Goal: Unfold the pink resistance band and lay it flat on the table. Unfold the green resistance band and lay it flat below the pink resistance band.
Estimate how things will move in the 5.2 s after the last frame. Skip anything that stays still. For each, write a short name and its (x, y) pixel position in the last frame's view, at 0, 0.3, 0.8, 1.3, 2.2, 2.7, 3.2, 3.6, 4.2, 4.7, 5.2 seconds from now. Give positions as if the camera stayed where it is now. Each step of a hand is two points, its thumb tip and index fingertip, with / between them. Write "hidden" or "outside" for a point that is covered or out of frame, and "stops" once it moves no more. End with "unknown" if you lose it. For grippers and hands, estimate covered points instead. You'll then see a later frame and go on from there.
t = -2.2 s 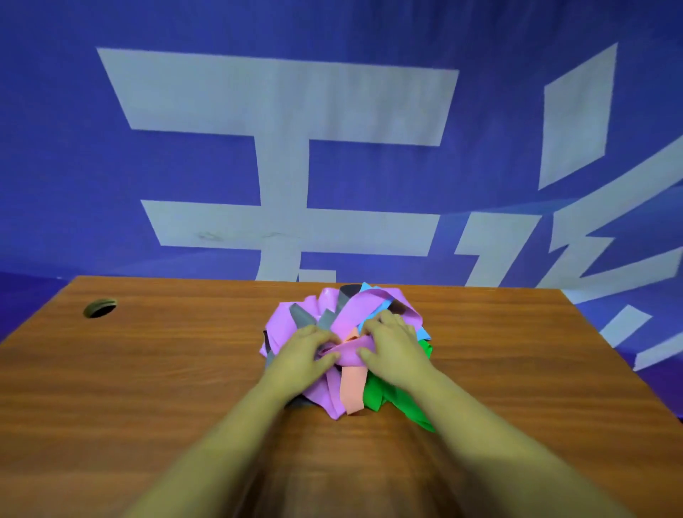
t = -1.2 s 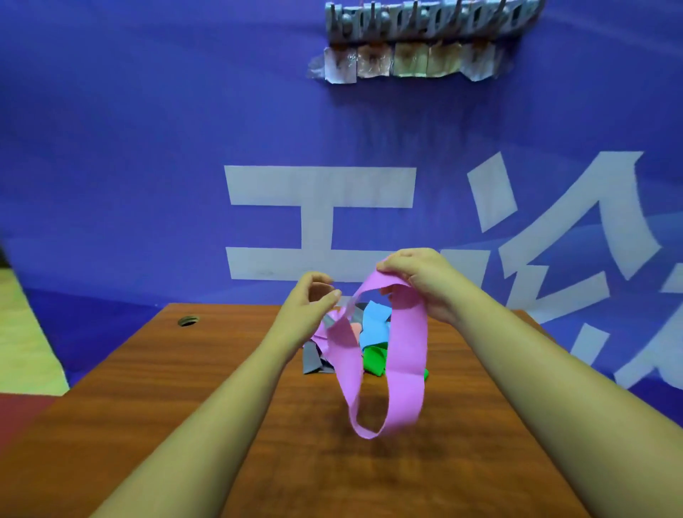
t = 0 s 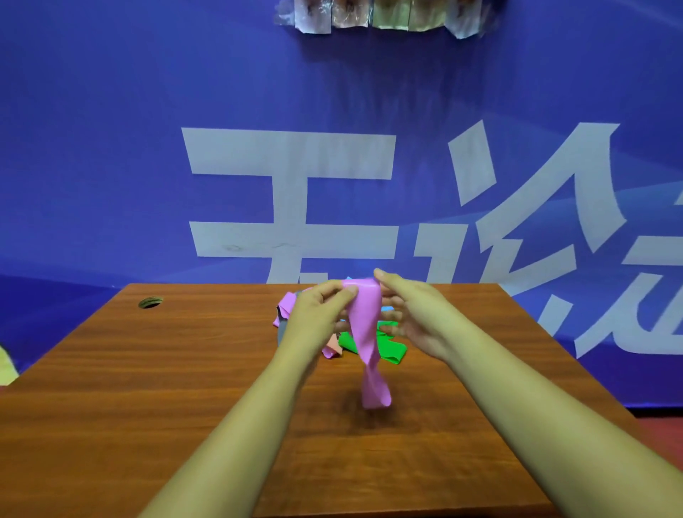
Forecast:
purple resistance band: (366, 340) (337, 343) (353, 359) (340, 360) (346, 328) (338, 383) stops
green resistance band: (384, 348) (384, 348) (384, 348) (384, 348) (384, 348) (384, 348) (384, 348) (381, 344) (383, 315) (393, 266) (374, 315)
left hand: (355, 290)/(361, 295) (332, 266)/(341, 286) (344, 311)/(349, 312) (353, 317)/(354, 310) (288, 375)/(293, 373) (270, 382)/(267, 376) (274, 384)/(267, 384) (353, 334)/(356, 334) (385, 317)/(381, 310) (383, 281)/(383, 279) (342, 343)/(346, 340)
right hand: (370, 275)/(361, 294) (352, 327)/(354, 328) (355, 301)/(365, 320) (352, 295)/(352, 297) (412, 280)/(411, 280) (407, 371)/(405, 374) (408, 380)/(408, 375) (399, 348)/(409, 358) (394, 306)/(386, 297) (412, 243)/(411, 238) (420, 273)/(418, 269)

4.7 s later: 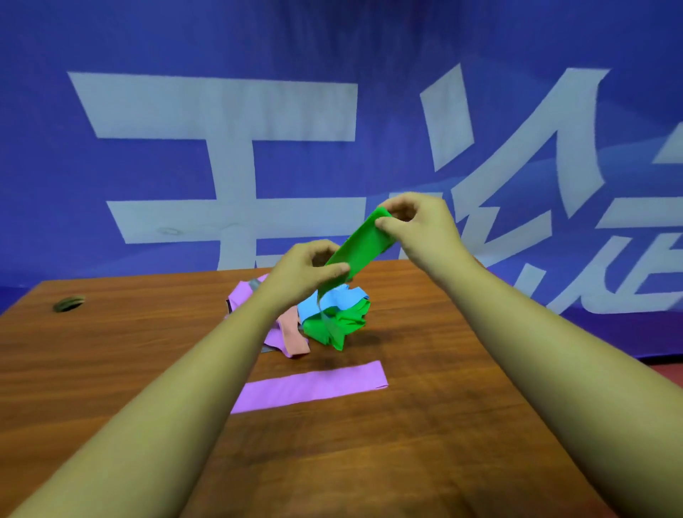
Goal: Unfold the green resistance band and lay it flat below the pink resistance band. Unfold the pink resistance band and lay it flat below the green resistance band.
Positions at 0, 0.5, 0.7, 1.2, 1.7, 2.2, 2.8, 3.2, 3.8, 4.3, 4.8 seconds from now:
green resistance band: (357, 250) (334, 331) (319, 361) (297, 445) (301, 437) (304, 439) (305, 430) stops
salmon pink resistance band: (291, 332) (291, 332) (291, 332) (291, 332) (291, 332) (291, 332) (291, 332) (291, 332) (285, 301) (285, 270) (306, 321)
left hand: (346, 269)/(346, 266) (297, 352)/(303, 346) (260, 370)/(256, 357) (213, 437)/(217, 427) (202, 434)/(198, 424) (209, 435)/(198, 420) (218, 402)/(215, 401) (277, 353)/(283, 340) (290, 315)/(290, 303) (279, 250)/(284, 257) (297, 373)/(305, 363)
right hand: (380, 219)/(378, 214) (391, 259)/(389, 255) (394, 301)/(390, 295) (373, 408)/(372, 409) (385, 400)/(381, 398) (387, 412)/(388, 385) (378, 384)/(375, 374) (309, 360)/(304, 345) (298, 287)/(296, 289) (319, 222)/(313, 227) (347, 227)/(336, 233)

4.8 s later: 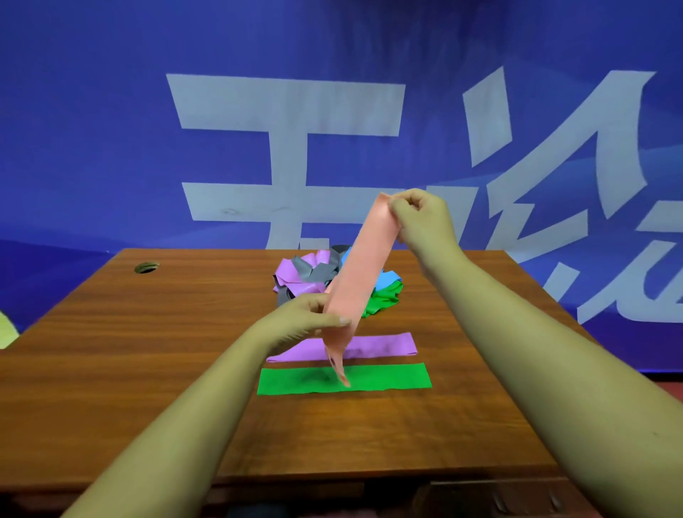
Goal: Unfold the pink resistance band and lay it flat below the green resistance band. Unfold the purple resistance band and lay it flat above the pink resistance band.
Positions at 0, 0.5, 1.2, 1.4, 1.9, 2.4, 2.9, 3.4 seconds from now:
salmon pink resistance band: (359, 277) (351, 355) (337, 413) (336, 419) stops
purple resistance band: (298, 282) (298, 282) (298, 282) (298, 282) (298, 282) (298, 282) (314, 294) (319, 261)
left hand: (347, 322)/(352, 317) (299, 385)/(304, 361) (264, 406)/(259, 404) (260, 420)/(255, 401) (257, 408)/(257, 402) (281, 351)/(282, 351) (306, 312)/(310, 290) (305, 273)/(309, 265)
right hand: (395, 204)/(386, 209) (432, 301)/(421, 300) (426, 385)/(423, 384) (426, 394)/(424, 397) (431, 403)/(434, 405) (405, 350)/(405, 337) (339, 322)/(339, 308) (336, 254)/(334, 252)

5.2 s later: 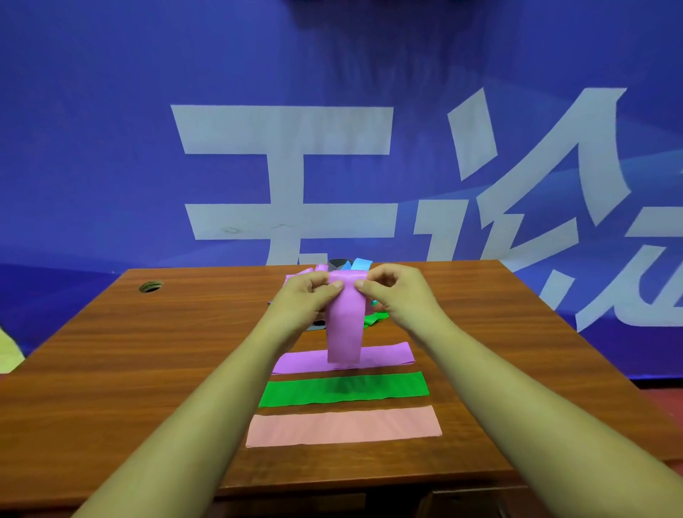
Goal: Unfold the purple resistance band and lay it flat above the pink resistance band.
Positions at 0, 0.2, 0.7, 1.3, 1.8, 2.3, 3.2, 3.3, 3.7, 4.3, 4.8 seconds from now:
purple resistance band: (346, 312) (345, 315) (347, 286) (334, 296) (362, 309) (363, 299) (344, 324) (344, 320) (344, 320) (343, 313) (340, 341)
left hand: (340, 282)/(348, 288) (340, 279)/(336, 298) (322, 306)/(312, 309) (338, 226)/(341, 226) (352, 255)/(347, 251) (352, 314)/(355, 307) (344, 256)/(348, 262) (348, 260)/(346, 260) (349, 282)/(346, 276) (311, 358)/(309, 351) (266, 341)/(266, 335)
right hand: (358, 282)/(361, 287) (361, 277)/(363, 283) (373, 241)/(376, 247) (356, 225)/(365, 229) (358, 228)/(353, 232) (402, 235)/(394, 240) (348, 266)/(349, 265) (350, 256)/(349, 259) (349, 245)/(350, 253) (399, 246)/(393, 255) (411, 314)/(410, 316)

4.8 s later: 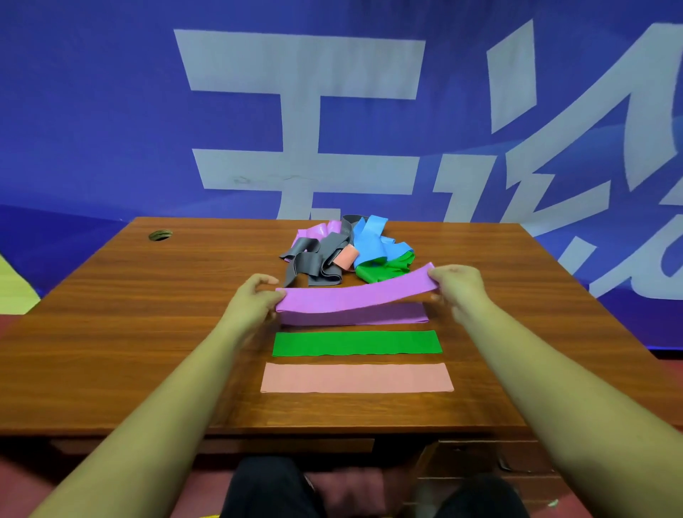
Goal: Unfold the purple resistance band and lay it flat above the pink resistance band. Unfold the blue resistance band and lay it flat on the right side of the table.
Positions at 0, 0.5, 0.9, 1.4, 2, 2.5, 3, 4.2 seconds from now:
purple resistance band: (355, 297) (354, 309) (354, 309) (349, 310) (354, 311) (374, 310) stops
blue resistance band: (374, 247) (374, 247) (374, 247) (374, 247) (374, 247) (374, 247) (367, 232) (415, 220)
left hand: (280, 293)/(280, 287) (286, 308)/(292, 299) (282, 312)/(289, 302) (281, 309)/(289, 302) (287, 310)/(294, 303) (306, 285)/(311, 280) (354, 258)/(351, 251) (378, 218)/(377, 220)
right hand: (430, 273)/(428, 275) (420, 296)/(424, 300) (424, 307)/(425, 311) (412, 302)/(415, 305) (422, 300)/(424, 306) (409, 282)/(411, 276) (371, 256)/(382, 259) (412, 201)/(412, 212)

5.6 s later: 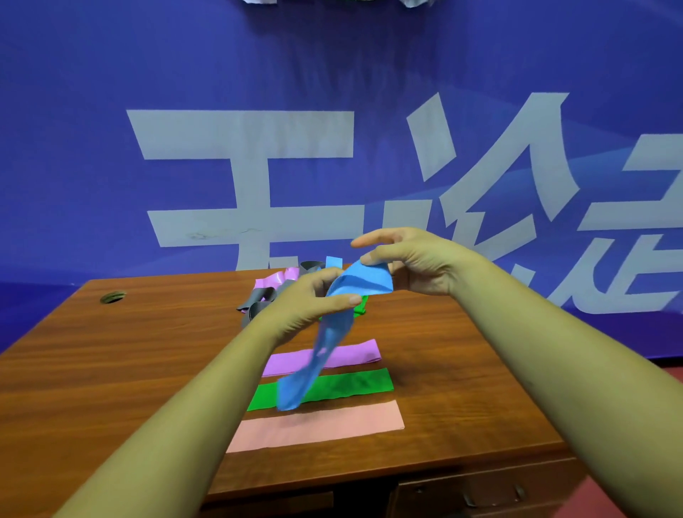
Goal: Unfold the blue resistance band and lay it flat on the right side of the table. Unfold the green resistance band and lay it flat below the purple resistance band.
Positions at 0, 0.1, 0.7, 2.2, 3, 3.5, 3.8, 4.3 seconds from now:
blue resistance band: (333, 326) (317, 333) (355, 309) (457, 337) (453, 330) stops
green resistance band: (361, 307) (361, 307) (361, 307) (361, 307) (361, 307) (360, 265) (359, 248) (361, 213)
left hand: (361, 296)/(364, 282) (362, 300)/(359, 286) (367, 329)/(348, 331) (392, 340)/(399, 339) (350, 310)/(347, 300) (335, 301)/(335, 287) (339, 276)/(340, 267) (340, 218)/(338, 205)
right hand: (362, 262)/(351, 248) (365, 266)/(356, 255) (393, 260)/(387, 260) (513, 328)/(511, 328) (408, 315)/(411, 305) (343, 301)/(349, 301) (348, 275)/(352, 274) (358, 215)/(363, 213)

